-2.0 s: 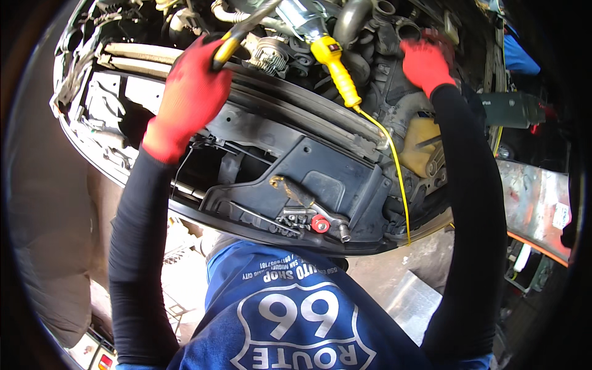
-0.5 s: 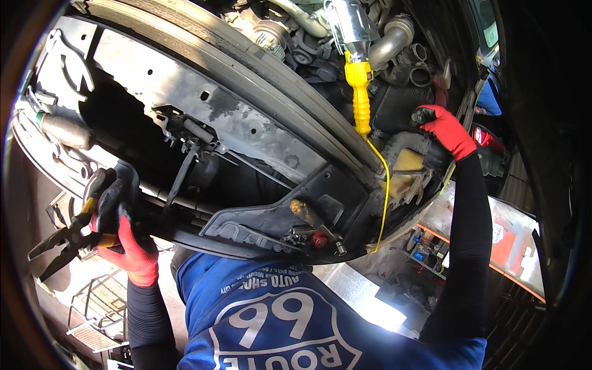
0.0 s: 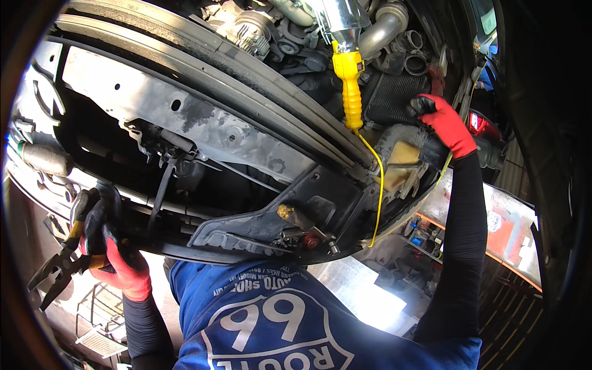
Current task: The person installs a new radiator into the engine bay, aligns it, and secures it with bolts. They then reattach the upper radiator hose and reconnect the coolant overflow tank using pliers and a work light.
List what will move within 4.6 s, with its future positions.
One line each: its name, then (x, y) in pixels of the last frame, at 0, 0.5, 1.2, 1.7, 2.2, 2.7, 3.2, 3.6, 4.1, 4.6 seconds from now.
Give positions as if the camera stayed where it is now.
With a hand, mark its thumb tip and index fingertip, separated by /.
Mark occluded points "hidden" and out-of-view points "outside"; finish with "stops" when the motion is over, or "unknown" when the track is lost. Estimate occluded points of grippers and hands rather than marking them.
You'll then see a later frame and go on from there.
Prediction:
yellow-handled long-nose pliers: (65, 262) (64, 256) (358, 88) (379, 74) (367, 78) (367, 74) (369, 79) (371, 70) (365, 75) (365, 71)
thin black rubber hose: (416, 107) (435, 118) (377, 92) stops
left hand: (110, 239)/(103, 224) (108, 236)/(103, 221) (340, 82)/(342, 61) (368, 65)/(379, 51) (353, 60)/(364, 57) (355, 55)/(367, 47) (358, 63)/(365, 53) (356, 56)/(366, 46) (351, 67)/(355, 56) (353, 56)/(364, 47)
right hand: (419, 119)/(412, 100) (435, 126)/(432, 117) (386, 99)/(394, 89) stops

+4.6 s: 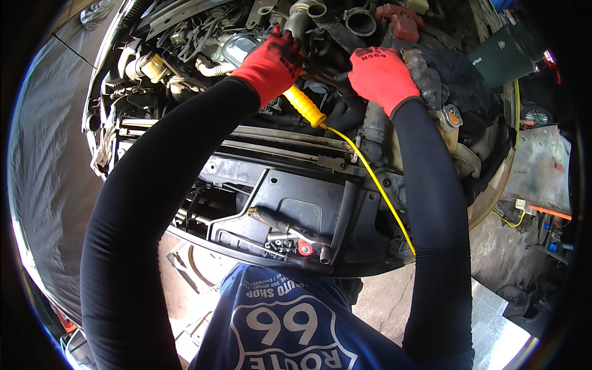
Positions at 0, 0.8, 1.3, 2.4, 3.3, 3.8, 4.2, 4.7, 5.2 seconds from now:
yellow-handled long-nose pliers: (313, 71) (284, 58) (162, 201) (154, 232) (154, 234) (150, 236) (149, 237) (133, 215) (274, 85)
thin black rubber hose: (342, 77) (345, 68) hidden hidden (394, 64) (412, 58) (413, 56) (375, 55) (382, 54)
left hand: (286, 71)/(292, 57) (261, 63)/(264, 50) (174, 211)/(165, 194) (180, 225)/(169, 219) (179, 226)/(170, 220) (182, 230)/(172, 222) (180, 231)/(174, 222) (157, 213)/(149, 201) (238, 114)/(247, 86)
right hand: (354, 74)/(362, 67) (359, 68)/(365, 54) (374, 63)/(370, 56) (395, 70)/(387, 64) (407, 73)/(389, 57) (422, 69)/(405, 60) (418, 68)/(407, 55) (373, 61)/(373, 39) (396, 67)/(401, 53)

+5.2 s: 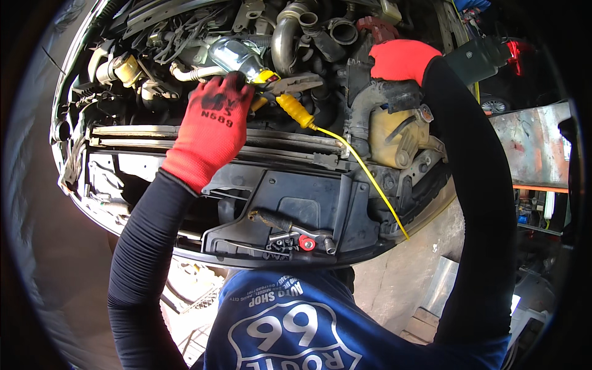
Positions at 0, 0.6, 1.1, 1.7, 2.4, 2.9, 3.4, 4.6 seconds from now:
yellow-handled long-nose pliers: (273, 88) (303, 76) (308, 78) (309, 74) (307, 78) (306, 80) (304, 77) (299, 75)
left hand: (234, 116)/(245, 87) (283, 77)/(282, 64) (284, 81)/(286, 71) (291, 77)/(293, 67) (281, 75)/(281, 65) (282, 86)/(281, 79) (280, 75)/(278, 66) (278, 75)/(275, 64)
right hand: (376, 73)/(378, 61) (335, 83)/(335, 69) (333, 83)/(336, 72) (331, 79)/(334, 73) (332, 73)/(331, 76) stops

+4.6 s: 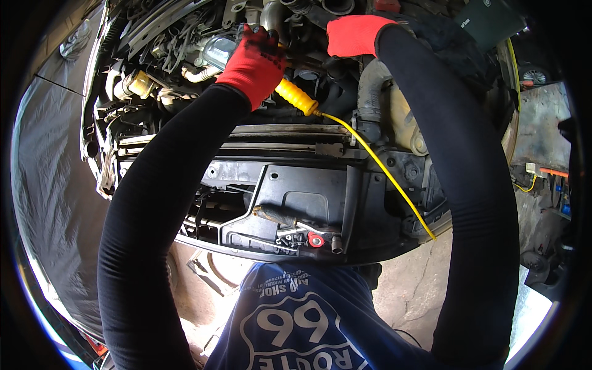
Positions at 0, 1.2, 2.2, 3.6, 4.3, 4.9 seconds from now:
yellow-handled long-nose pliers: (298, 57) (131, 233) (148, 238) (152, 235) (148, 236) (162, 210)
thin black rubber hose: hidden hidden hidden (384, 31) (353, 24) (353, 27)
left hand: (273, 63)/(269, 52) (151, 225)/(151, 212) (170, 231)/(169, 224) (183, 227)/(174, 223) (169, 228)/(169, 220) (185, 225)/(185, 216)
right hand: (338, 50)/(339, 52) (371, 52)/(362, 47) (369, 43)/(372, 36) (383, 38)/(366, 31) (349, 35)/(354, 21) (283, 126)/(288, 78)

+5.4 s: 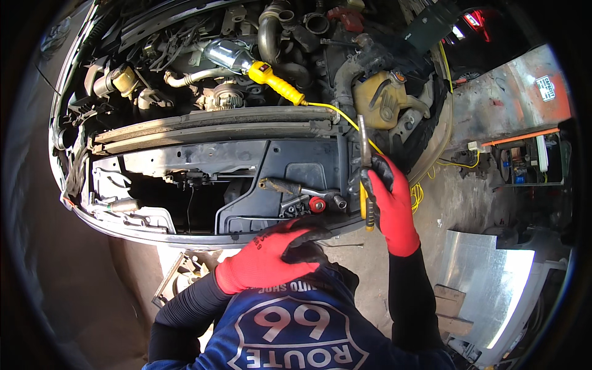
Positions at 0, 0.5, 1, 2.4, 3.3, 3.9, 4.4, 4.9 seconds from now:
yellow-handled long-nose pliers: (366, 166) (304, 169) stops
dark cloth rag: (400, 55) (400, 55) (400, 55) (343, 169) (309, 219) (269, 167) (305, 193) (266, 167)
left hand: (314, 266)/(318, 229) (211, 241)/(176, 191) (255, 231)/(255, 216) (373, 216)/(375, 187) (280, 254)/(269, 230) (264, 186)/(258, 179) (284, 205)/(277, 181) (259, 186)/(263, 172)
right hand: (365, 174)/(361, 161) (303, 180)/(315, 142) (332, 198)/(353, 175) (334, 262)/(331, 230) (279, 255)/(273, 247) (272, 220)/(264, 186) (329, 163)/(294, 193) (270, 201)/(270, 164)

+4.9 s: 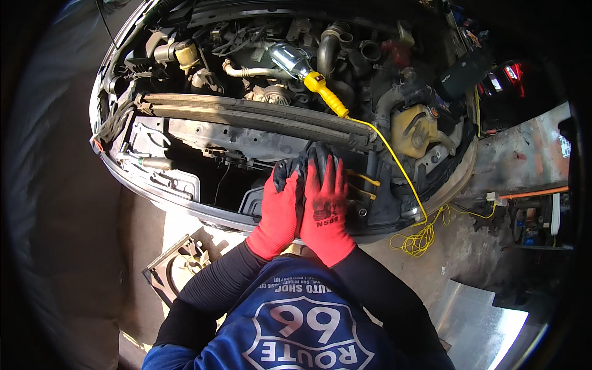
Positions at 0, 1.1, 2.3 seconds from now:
dark cloth rag: (303, 163) (399, 211) (346, 188)
left hand: (297, 174)/(302, 164) (354, 240)/(363, 214) (179, 248)/(186, 240)
right hand: (300, 192)/(310, 158) (388, 222)/(401, 205) (197, 271)/(190, 254)

